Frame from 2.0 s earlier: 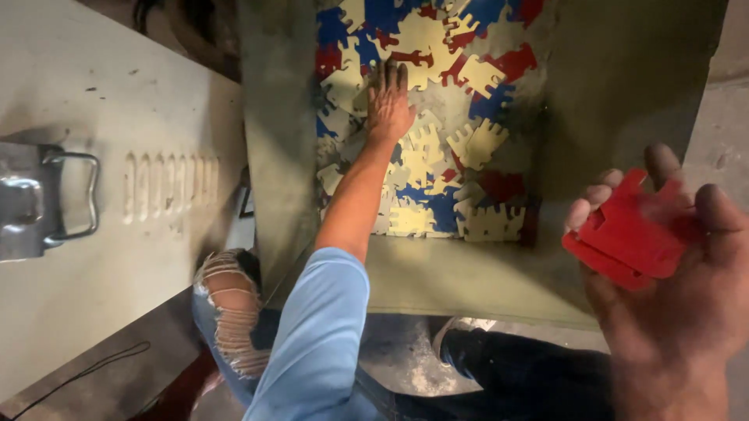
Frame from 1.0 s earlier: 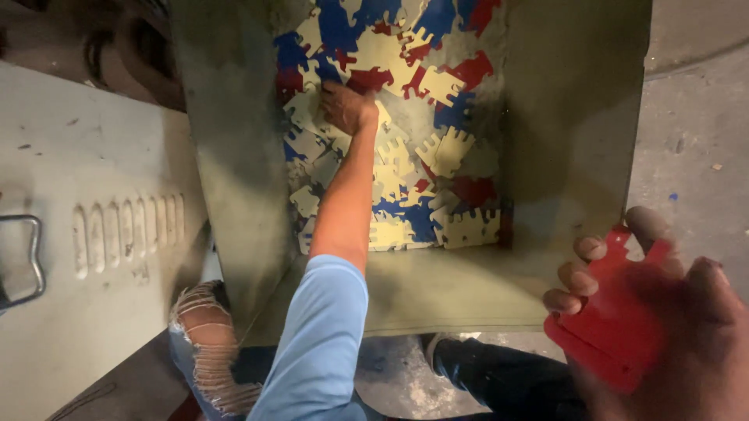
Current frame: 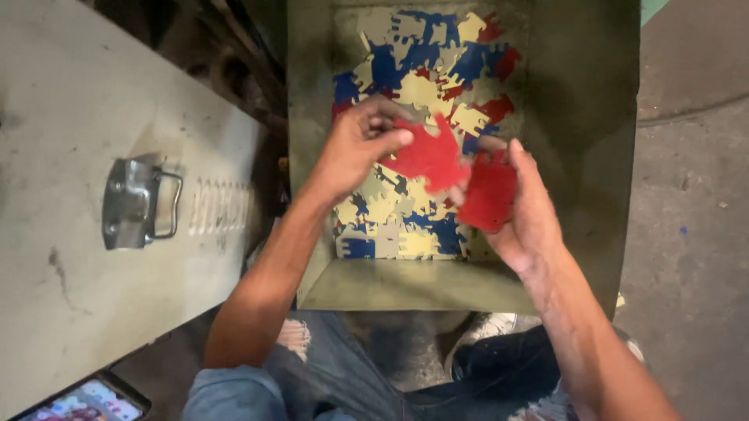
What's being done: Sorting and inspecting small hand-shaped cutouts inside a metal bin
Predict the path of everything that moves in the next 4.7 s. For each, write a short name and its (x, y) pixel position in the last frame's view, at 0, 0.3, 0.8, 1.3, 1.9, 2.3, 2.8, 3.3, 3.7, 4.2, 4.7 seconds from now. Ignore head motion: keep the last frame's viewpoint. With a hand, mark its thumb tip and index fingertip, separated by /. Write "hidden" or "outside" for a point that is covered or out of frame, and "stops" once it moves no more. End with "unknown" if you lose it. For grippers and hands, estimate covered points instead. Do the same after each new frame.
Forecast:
stack of red cutouts: (488, 193) (447, 205) (443, 213) (444, 214) (515, 197) (614, 176) (624, 161) (618, 160) (628, 155) (623, 157) (640, 146)
red cutout: (424, 154) (412, 199) (379, 182) hidden hidden hidden hidden hidden hidden hidden hidden
red cutout: (487, 201) (487, 201) (487, 201) (487, 201) (487, 201) (487, 201) (481, 203) (474, 204) (469, 205) (476, 210) (471, 227)
left hand: (409, 140)/(411, 120) (413, 169)/(407, 139) (368, 167)/(359, 149) (457, 265)/(442, 160) (488, 195)/(484, 154) (470, 209)/(470, 204) (496, 206)/(500, 196) (474, 203)/(478, 196) (456, 194)/(464, 192) (484, 178)/(487, 178) (489, 182)/(490, 176)
right hand: (514, 147)/(485, 138) (433, 186)/(434, 177) (464, 176)/(432, 163) (447, 219)/(430, 181) (538, 173)/(509, 164) (679, 147)/(643, 126) (685, 134)/(648, 112) (683, 133)/(647, 111) (690, 133)/(653, 113) (687, 127)/(653, 110) (701, 120)/(671, 117)

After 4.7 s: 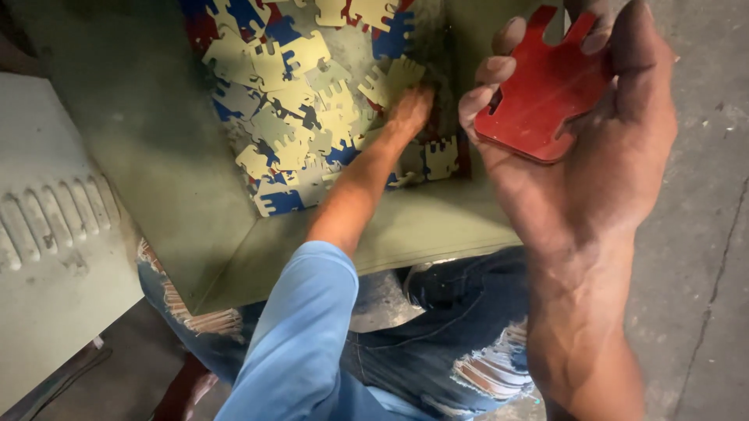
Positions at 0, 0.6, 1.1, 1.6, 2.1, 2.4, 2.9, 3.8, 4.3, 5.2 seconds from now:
stack of red cutouts: (548, 88) (558, 90) (550, 97) (547, 96) (452, 92) (308, 150) (304, 200) (286, 273) (272, 373) (182, 230)
red cutout: (413, 156) (413, 173) (410, 154) (394, 118) (355, 30) (293, 156) (250, 210) hidden hidden hidden
pale yellow cutout: (374, 11) (374, 11) (374, 11) (374, 11) (374, 11) (374, 11) (374, 11) (374, 11) (374, 11) outside
left hand: (426, 94)/(426, 86) (421, 131)/(417, 136) (454, 155)/(451, 145) (431, 160)/(442, 148) (338, 62)/(348, 52) (288, 173)/(313, 171) (213, 203)/(213, 196) (279, 261)/(292, 262) (277, 329)/(312, 274) (196, 156)/(162, 107)
right hand: (641, 27)/(591, 28) (642, 35)/(607, 44) (654, 42)/(608, 35) (656, 41)/(595, 7) (492, 28)/outside (286, 132)/(300, 60) (278, 186)/(293, 154) (229, 281)/(225, 208) outside/(222, 393) (377, 13)/outside

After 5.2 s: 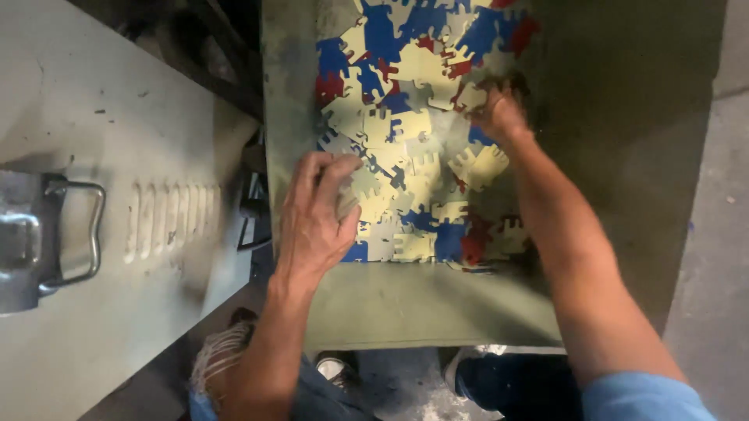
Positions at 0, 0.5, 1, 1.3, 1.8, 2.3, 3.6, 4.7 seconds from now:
stack of red cutouts: (359, 272) (329, 198) (313, 188) (304, 190) (305, 186) (304, 203) (354, 243) (321, 206)
pale yellow cutout: (472, 97) (452, 134) hidden hidden hidden hidden hidden hidden
red cutout: hidden hidden hidden (387, 172) (387, 172) (387, 172) hidden (397, 114)
left hand: (355, 207)/(363, 164) (342, 190)/(349, 160) (328, 178)/(330, 151) (316, 175)/(318, 147) (326, 175)/(320, 146) (266, 165)/(305, 154) (350, 209)/(363, 195) (321, 173)/(323, 161)
right hand: (468, 118)/(487, 95) (459, 139)/(461, 129) (417, 172)/(411, 170) (434, 191)/(427, 188) (426, 185)/(430, 157) (433, 176)/(435, 147) (355, 281)/(309, 181) (407, 127)/(407, 111)

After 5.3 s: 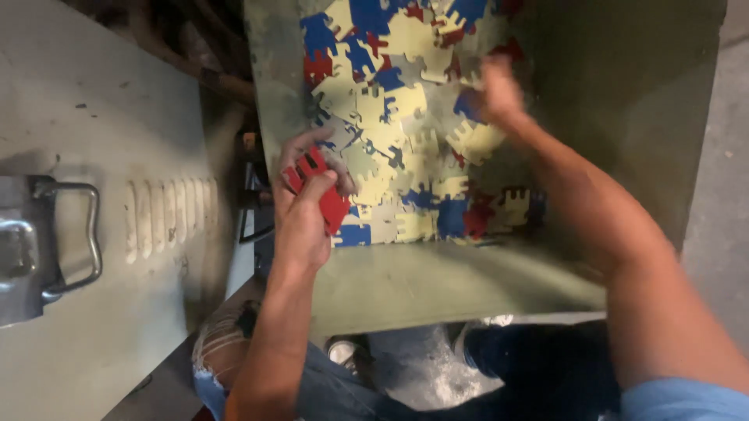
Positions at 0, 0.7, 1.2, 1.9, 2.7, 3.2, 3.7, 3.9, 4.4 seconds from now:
stack of red cutouts: (318, 191) (295, 163) (300, 157) (303, 154) (335, 166) (340, 186) (360, 216) (355, 222) (348, 228)
red cutout: (508, 54) (505, 59) (502, 68) (459, 104) (354, 194) (341, 196) hidden hidden hidden
left hand: (332, 177)/(326, 133) (324, 156)/(321, 128) (325, 153)/(326, 126) (334, 146)/(329, 120) (343, 163)/(332, 114) (327, 160)/(346, 128) (356, 177)/(347, 165) (341, 179)/(343, 172) (364, 192)/(362, 153)
right hand: (468, 85)/(471, 65) (512, 84)/(519, 50) (493, 99)/(505, 70) (470, 214)/(468, 214) (393, 196)/(375, 183) (404, 183)/(399, 169) (353, 258)/(329, 157) (350, 249)/(332, 160) (353, 269)/(338, 164)

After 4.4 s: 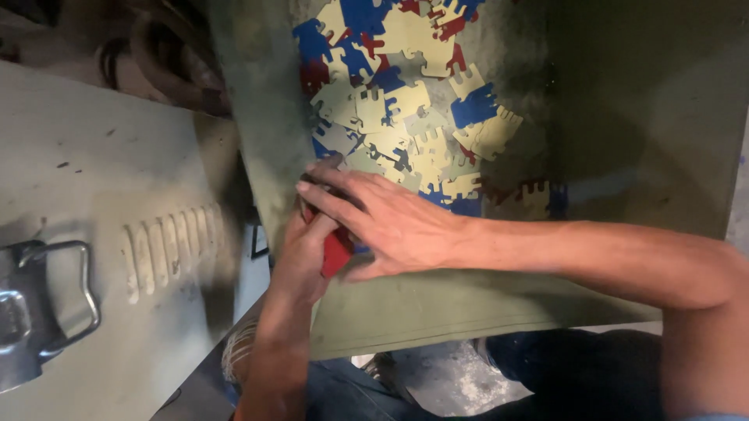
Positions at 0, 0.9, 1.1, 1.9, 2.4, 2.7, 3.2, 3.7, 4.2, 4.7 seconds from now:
stack of red cutouts: (331, 246) (325, 216) (320, 199) outside (636, 220) hidden hidden hidden hidden hidden
blue cutout: (466, 207) (466, 207) (466, 207) (466, 207) (466, 207) (466, 207) (466, 207) (466, 207) (465, 196) (412, 168)
left hand: (343, 207)/(338, 164) (348, 220)/(337, 190) (327, 219)/(320, 184) (214, 164)/(215, 156) (207, 161)/(223, 182) (207, 168)/(224, 178) (293, 197)/(288, 172) (355, 167)/(339, 127) (380, 163)/(353, 121) (403, 183)/(372, 129)
right hand: (342, 286)/(309, 185) (331, 258)/(296, 180) (344, 261)/(285, 186) outside (631, 222)/(640, 209) (628, 220)/(634, 204) (638, 254)/(646, 209) (670, 200)/(691, 152) (482, 195)/(485, 193) (431, 141)/(431, 130)

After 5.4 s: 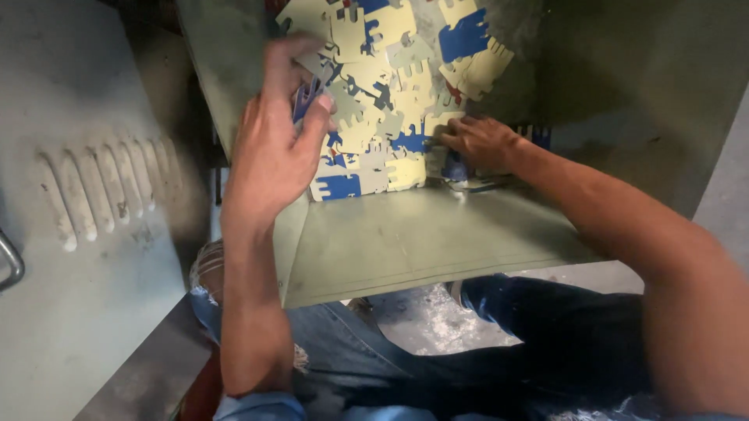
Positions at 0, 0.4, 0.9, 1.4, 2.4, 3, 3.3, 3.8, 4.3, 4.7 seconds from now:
blue cutout: (307, 99) (307, 97) (278, 112) (268, 109) (264, 107) (280, 136) (295, 144) (367, 162) (376, 202) (383, 230)
blue cutout: (455, 165) (430, 141) (355, 71) (328, 97) (327, 100) (348, 102) (365, 117) (419, 92) (479, 147) (447, 139)
left hand: (318, 107)/(314, 51) (330, 102)/(321, 50) (309, 97)/(308, 57) (302, 108)/(296, 67) (295, 95)/(294, 55) (327, 126)/(314, 62) (339, 144)/(331, 72) (407, 151)/(384, 106) (453, 204)/(490, 177) (400, 201)/(417, 167)
right hand: (458, 147)/(446, 138) (461, 131)/(448, 127) (380, 83)/(377, 70) (348, 85)/(337, 36) (344, 144)/(347, 88) (370, 146)/(334, 60) (383, 171)/(356, 78) (498, 126)/(498, 45) (503, 147)/(465, 98) (467, 145)/(456, 118)

